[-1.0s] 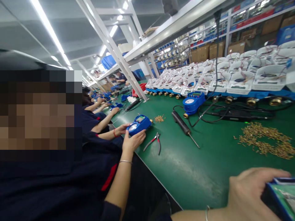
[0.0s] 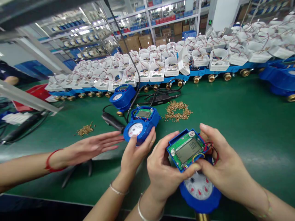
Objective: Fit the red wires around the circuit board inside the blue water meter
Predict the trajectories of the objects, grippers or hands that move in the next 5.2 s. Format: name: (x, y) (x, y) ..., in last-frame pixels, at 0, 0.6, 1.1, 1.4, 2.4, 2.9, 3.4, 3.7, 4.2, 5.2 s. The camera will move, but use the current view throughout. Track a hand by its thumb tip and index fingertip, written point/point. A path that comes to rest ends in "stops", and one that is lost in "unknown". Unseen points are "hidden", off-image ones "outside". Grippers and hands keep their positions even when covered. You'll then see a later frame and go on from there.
left hand: (200, 163)/(177, 134) (189, 158)/(170, 135) (189, 158)/(169, 137) (188, 156)/(169, 137) (189, 157)/(171, 139) (190, 159)/(175, 139) (192, 160)/(177, 139) (196, 165)/(177, 139) (196, 167)/(177, 137) (198, 175)/(178, 139)
right hand: (199, 156)/(200, 128) (204, 164)/(206, 160) (204, 160)/(204, 156) (203, 161)/(201, 159) (204, 162)/(198, 157) (202, 161)/(197, 150) (201, 163)/(193, 158) (199, 164)/(192, 162) (200, 170)/(189, 166) (198, 168)/(192, 166)

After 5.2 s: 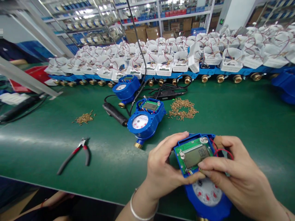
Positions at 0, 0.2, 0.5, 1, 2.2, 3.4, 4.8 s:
left hand: (207, 178)/(188, 137) (205, 177)/(188, 136) (200, 169)/(185, 135) (202, 169)/(187, 138) (202, 167)/(185, 135) (201, 167)/(181, 133) (207, 168)/(178, 136)
right hand: (207, 170)/(202, 168) (205, 170)/(199, 165) (207, 168)/(197, 164) (210, 166)/(204, 168) (207, 163)/(199, 163) (202, 165)/(206, 161) (205, 164)/(197, 164)

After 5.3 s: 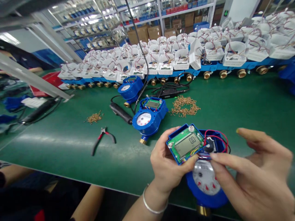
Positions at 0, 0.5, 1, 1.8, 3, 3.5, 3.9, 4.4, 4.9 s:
blue water meter with circuit board and red wires: (191, 153) (191, 155) (191, 155) (191, 154) (199, 155) (201, 158) (200, 158) (201, 158) (199, 158)
left hand: (199, 155)/(178, 129) (198, 158)/(179, 130) (198, 158)/(179, 133) (197, 157)/(179, 130) (203, 158)/(188, 132) (205, 164)/(194, 134) (204, 164)/(192, 134) (204, 162)/(192, 135) (202, 162)/(191, 135)
right hand: (214, 163)/(211, 154) (213, 160)/(199, 157) (205, 154)/(197, 157) (209, 159)/(210, 151) (208, 158)/(203, 157) (205, 166)/(206, 168) (204, 160)/(203, 166) (213, 165)/(204, 159) (204, 159)/(201, 166)

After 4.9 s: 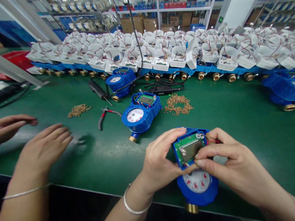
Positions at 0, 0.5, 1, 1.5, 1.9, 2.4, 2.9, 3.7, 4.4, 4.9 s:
blue water meter with circuit board and red wires: (193, 158) (189, 154) (188, 153) (188, 154) (189, 154) (189, 155) (188, 154) (188, 154) stops
left hand: (195, 162)/(186, 134) (195, 161)/(182, 129) (195, 157)/(181, 126) (195, 160)/(179, 127) (195, 161)/(180, 128) (197, 162)/(181, 129) (197, 161)/(179, 128) (194, 158)/(179, 128) stops
right hand: (198, 159)/(195, 166) (207, 154)/(195, 150) (195, 157)/(192, 157) (194, 156)/(194, 164) (206, 170)/(202, 160) (205, 153)/(200, 155) (204, 153)/(199, 153) (204, 152)/(198, 154) (204, 147)/(197, 154) (207, 146)/(200, 147)

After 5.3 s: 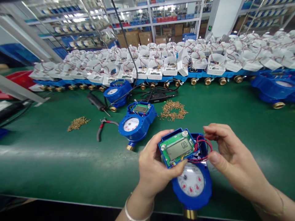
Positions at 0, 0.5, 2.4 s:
blue water meter with circuit board and red wires: (183, 157) (183, 159) (166, 166)
red and black cutting pliers: (105, 125) (105, 125) (59, 147)
left hand: (185, 159)/(171, 133) (184, 158)/(168, 135) (167, 168)/(164, 148)
right hand: (205, 155)/(203, 131) (216, 162)/(214, 163) (55, 141)/(65, 144)

